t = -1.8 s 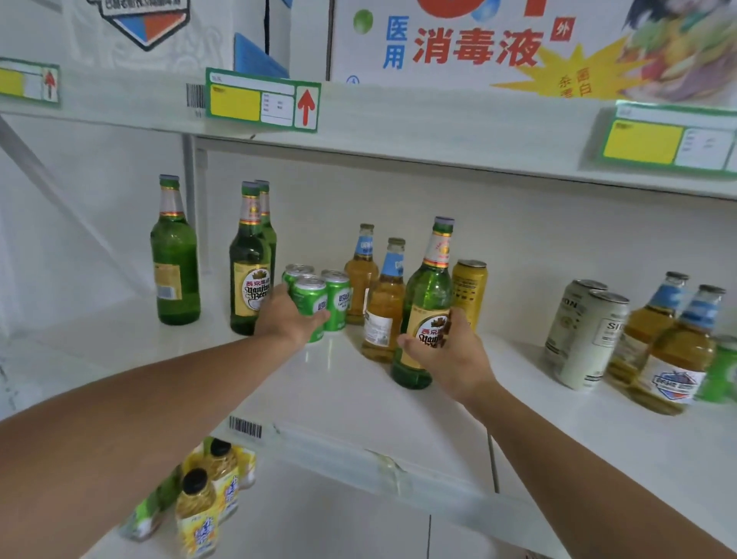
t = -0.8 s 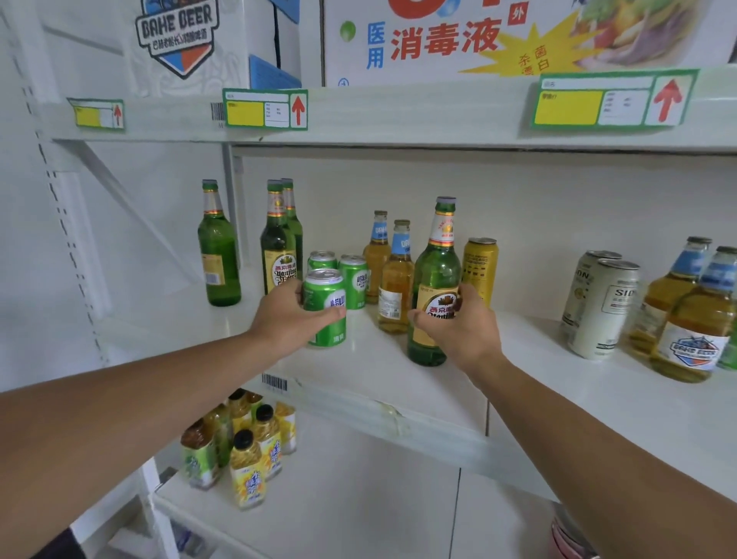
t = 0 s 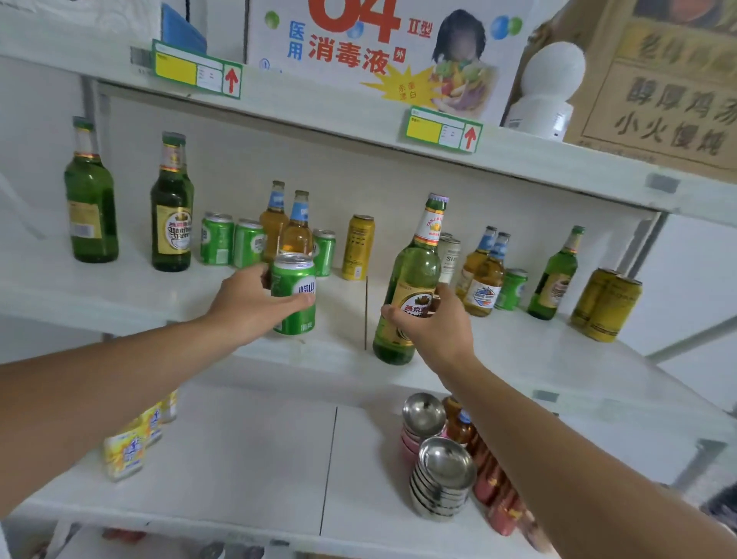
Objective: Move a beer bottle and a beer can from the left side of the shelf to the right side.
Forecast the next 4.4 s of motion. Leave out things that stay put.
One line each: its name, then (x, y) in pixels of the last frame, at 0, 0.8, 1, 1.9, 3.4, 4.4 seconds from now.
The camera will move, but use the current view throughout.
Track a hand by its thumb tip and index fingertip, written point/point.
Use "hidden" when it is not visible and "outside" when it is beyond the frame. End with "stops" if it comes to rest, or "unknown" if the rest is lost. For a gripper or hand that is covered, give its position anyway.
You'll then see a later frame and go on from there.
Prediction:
short green beer can: (294, 294) (519, 321) (554, 322) (535, 307) (520, 299) (517, 299)
tall green beer bottle: (411, 286) (654, 333) (672, 336) (626, 302) (576, 284) (573, 283)
left hand: (312, 296)/(297, 279) (537, 327)/(513, 306) (570, 330)/(552, 310) (548, 311)/(526, 298) (533, 306)/(511, 293) (505, 323)/(487, 316)
right hand: (384, 308)/(417, 290) (618, 352)/(640, 331) (638, 355)/(656, 333) (601, 317)/(615, 303) (558, 300)/(570, 289) (561, 329)/(558, 323)

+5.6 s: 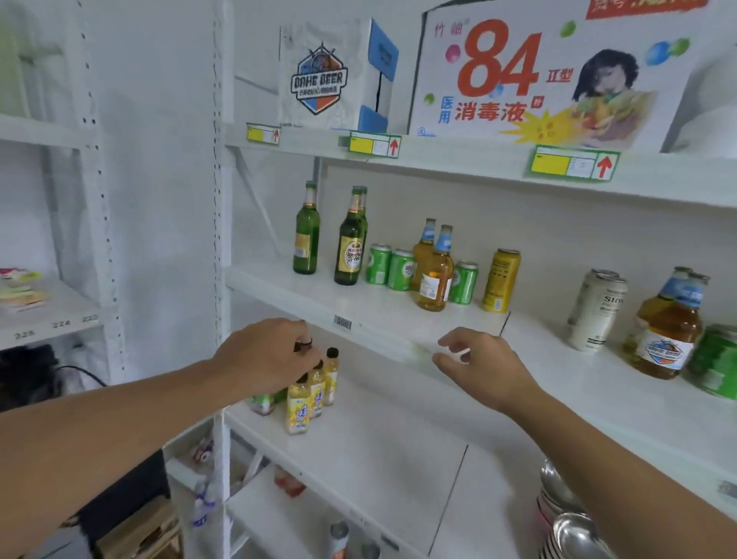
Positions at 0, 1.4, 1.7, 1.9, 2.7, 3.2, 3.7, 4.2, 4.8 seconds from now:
tall green beer bottle: (350, 240) (350, 240) (352, 239) (355, 241) (425, 263) (510, 297) (623, 315) (620, 301) (643, 302)
amber beer bottle with blue neck label: (436, 272) (437, 271) (439, 273) (445, 277) (519, 299) (640, 357) outside (695, 350) (683, 345)
left hand: (321, 348)/(308, 347) (361, 254)/(331, 236) (363, 258)/(346, 251) (365, 260)/(350, 252) (436, 286)/(423, 271) (522, 323)/(508, 304) (640, 345)/(611, 321) (634, 329)/(604, 307) (653, 333)/(635, 313)
right hand: (434, 353)/(438, 343) (419, 275)/(443, 269) (423, 278)/(446, 272) (428, 280)/(452, 274) (493, 300)/(528, 293) (603, 355)/(656, 353) (725, 379)/outside (672, 355)/(711, 348) (695, 348)/(715, 355)

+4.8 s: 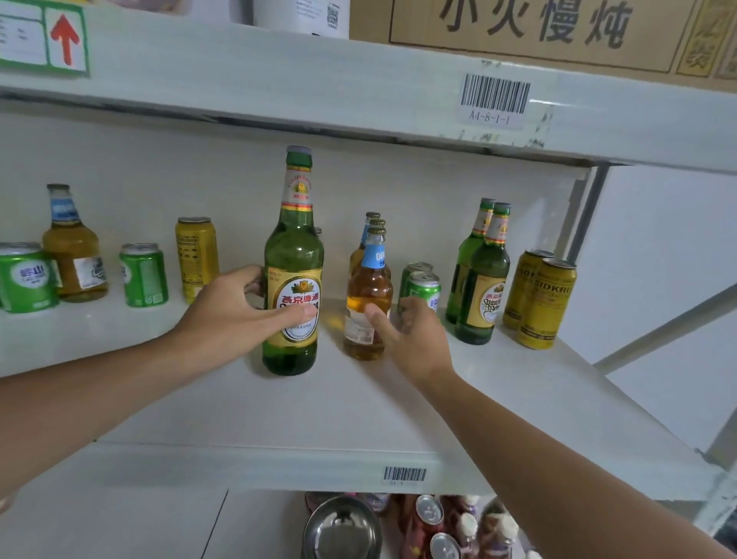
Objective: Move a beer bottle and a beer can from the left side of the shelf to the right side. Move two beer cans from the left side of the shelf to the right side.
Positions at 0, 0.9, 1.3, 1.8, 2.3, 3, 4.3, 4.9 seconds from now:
tall green beer bottle: (293, 271) (504, 305) (510, 298) (504, 294) stops
left hand: (311, 308)/(295, 285) (528, 331)/(490, 307) (529, 326)/(496, 305) (522, 326)/(490, 304) (520, 328)/(468, 309) (293, 452)/(267, 449) outside outside
right hand: (367, 307)/(394, 304) (566, 377)/(564, 362) (571, 357)/(563, 354) (567, 357)/(560, 353) (569, 361)/(558, 348) (427, 421)/(418, 406) outside/(18, 315) outside/(16, 288)

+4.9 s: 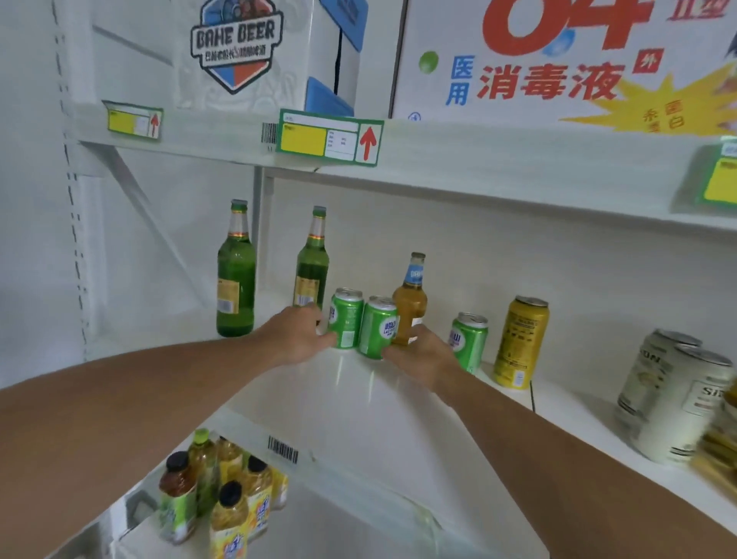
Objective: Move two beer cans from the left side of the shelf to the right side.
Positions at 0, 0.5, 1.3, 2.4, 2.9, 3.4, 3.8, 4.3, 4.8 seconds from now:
short green beer can: (346, 318) (344, 318) (326, 326) (406, 379) (593, 468) outside outside (723, 490) outside
short green beer can: (378, 327) (377, 326) (364, 329) (552, 422) outside outside outside outside outside
left hand: (337, 335)/(320, 326) (350, 327)/(334, 298) (338, 343)/(328, 325) (426, 404)/(410, 373) (649, 529)/(595, 453) outside outside outside/(732, 477) outside
right hand: (381, 351)/(394, 343) (359, 324)/(389, 317) (343, 328)/(373, 322) (535, 429)/(567, 407) outside outside outside outside outside

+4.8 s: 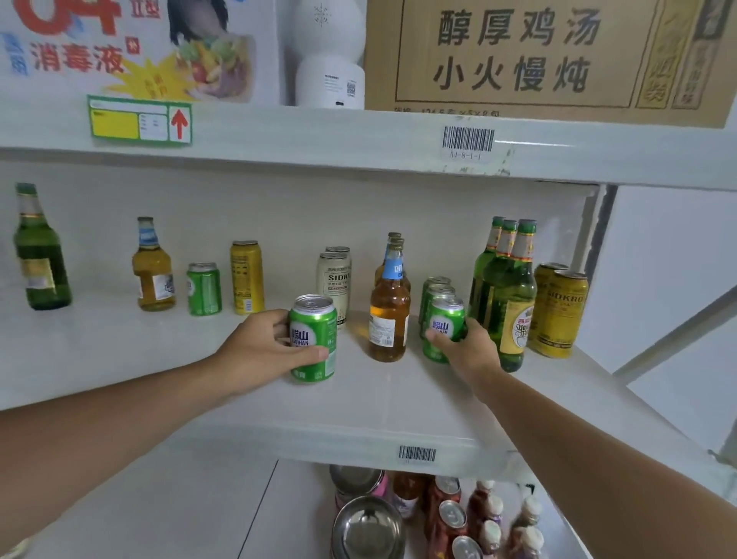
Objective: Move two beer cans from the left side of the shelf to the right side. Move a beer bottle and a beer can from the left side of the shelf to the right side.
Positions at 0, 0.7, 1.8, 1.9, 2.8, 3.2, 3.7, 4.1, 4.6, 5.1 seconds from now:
short green beer can: (312, 338) (455, 355) (451, 336) stops
amber beer bottle with blue neck label: (152, 269) (152, 269) (152, 269) (152, 269) (152, 269) (152, 269) (152, 269) (152, 269) (152, 269) (124, 277)
left hand: (325, 355)/(318, 326) (476, 371)/(451, 350) (339, 402)/(322, 382) (300, 421)/(281, 400) outside outside (57, 319)/(53, 315) (138, 291)/(118, 272) (167, 291)/(165, 279) (148, 300)/(138, 283)
right hand: (427, 329)/(449, 323) (577, 397)/(578, 382) (493, 411)/(485, 392) (463, 413)/(456, 396) (88, 425)/(93, 415) (131, 366)/(142, 354) (182, 309)/(205, 302) (176, 300)/(213, 287) stops

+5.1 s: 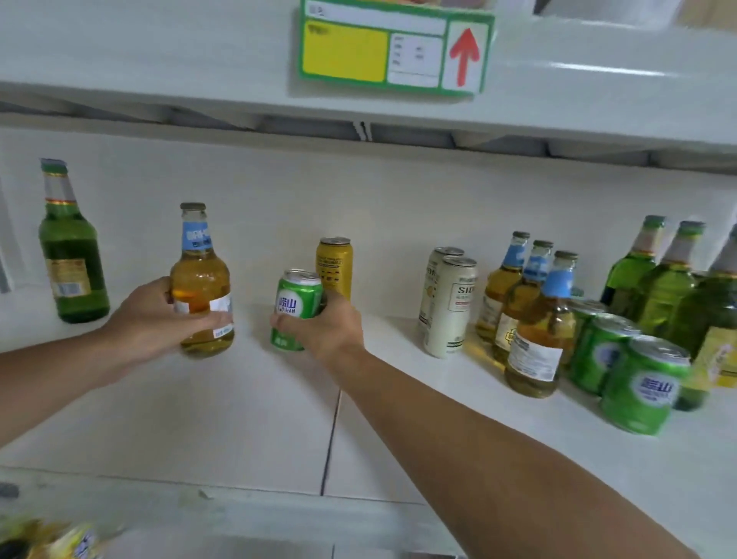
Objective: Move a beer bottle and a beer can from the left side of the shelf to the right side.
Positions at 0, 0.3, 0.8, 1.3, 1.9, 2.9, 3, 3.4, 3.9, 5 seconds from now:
amber beer bottle with blue neck label: (201, 288) (220, 303) (320, 375) (517, 386) (575, 383) (572, 361) stops
short green beer can: (296, 309) (340, 320) (487, 415) (733, 441) (707, 440) (700, 433) (698, 433) (695, 427) (695, 424) hidden
left hand: (232, 318)/(219, 296) (250, 339)/(239, 311) (358, 434)/(338, 388) (576, 456)/(512, 390) (621, 432)/(570, 383) (609, 412)/(566, 377) (608, 410)/(566, 375) (606, 409)/(565, 374) (623, 450)/(565, 385) outside
right hand: (274, 319)/(302, 304) (311, 335)/(345, 316) (459, 435)/(490, 402) (708, 459)/(727, 431) (697, 463)/(702, 422) (690, 457)/(697, 415) (689, 455)/(696, 415) (683, 452)/(691, 419) (687, 454)/(690, 435) outside

